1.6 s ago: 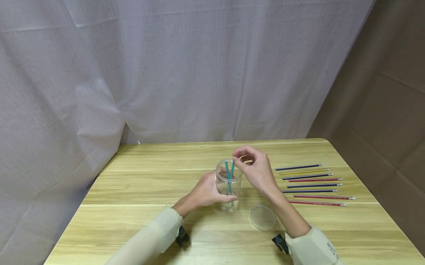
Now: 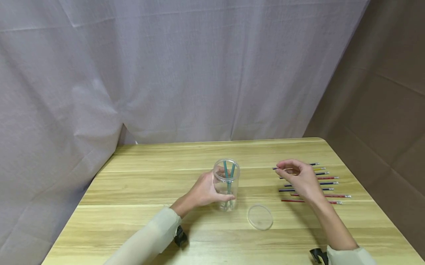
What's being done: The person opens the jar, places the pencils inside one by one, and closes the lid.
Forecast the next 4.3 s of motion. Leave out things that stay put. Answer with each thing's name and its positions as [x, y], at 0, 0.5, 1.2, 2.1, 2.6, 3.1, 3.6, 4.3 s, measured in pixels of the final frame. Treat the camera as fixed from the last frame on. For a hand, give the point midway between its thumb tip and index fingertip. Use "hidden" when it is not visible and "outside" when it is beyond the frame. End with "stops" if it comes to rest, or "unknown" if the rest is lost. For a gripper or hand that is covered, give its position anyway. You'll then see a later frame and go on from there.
red pencil: [311, 202] [311, 202] [311, 201] [312, 205] [307, 208] [302, 207] [291, 195] [276, 187]
right hand: [282, 168] [295, 186] [299, 196] [297, 200] [290, 203] [285, 198] [281, 185] [274, 168]

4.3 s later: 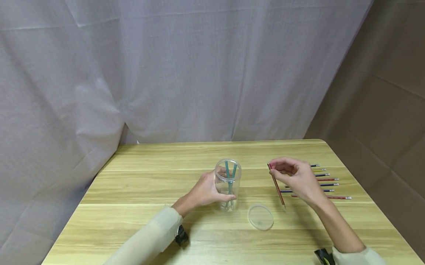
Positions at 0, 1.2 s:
red pencil: [277, 187] [263, 153]
right hand: [275, 168] [277, 130]

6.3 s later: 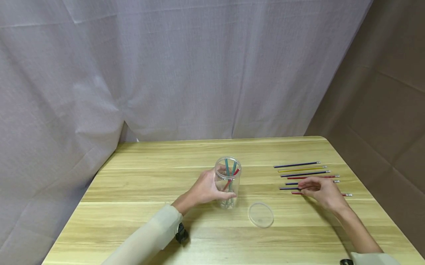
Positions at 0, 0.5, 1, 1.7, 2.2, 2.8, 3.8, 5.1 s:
red pencil: [321, 194] [320, 195] [318, 202] [313, 201] [304, 197] [290, 189] [274, 178] [249, 145]
right hand: [305, 188] [304, 193] [298, 196] [293, 195] [289, 188] [285, 177] [282, 158] [277, 120]

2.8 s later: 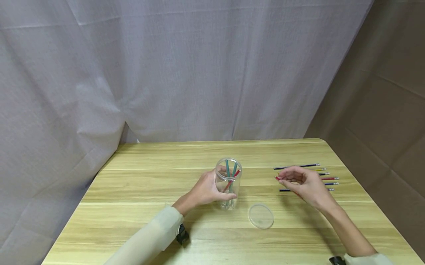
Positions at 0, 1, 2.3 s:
red pencil: [290, 190] [277, 178] [254, 146]
right hand: [285, 179] [282, 159] [278, 122]

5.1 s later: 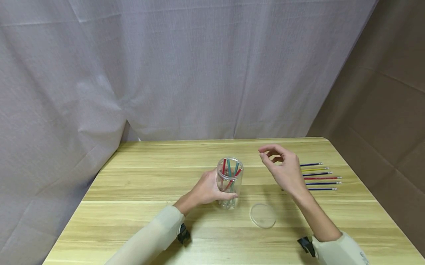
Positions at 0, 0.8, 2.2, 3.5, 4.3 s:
dark blue pencil: [309, 189] [309, 189] [308, 194] [286, 188] [269, 173]
right hand: [267, 152] [301, 173] [297, 190] [282, 180] [277, 159]

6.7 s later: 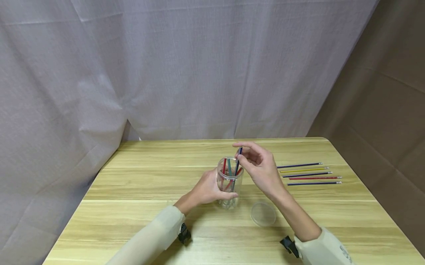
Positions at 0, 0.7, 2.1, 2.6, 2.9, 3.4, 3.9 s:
dark blue pencil: [236, 172] [231, 177] [222, 179] stops
right hand: [243, 151] [246, 154] [251, 155] [292, 166] [301, 174] [303, 182] [299, 183]

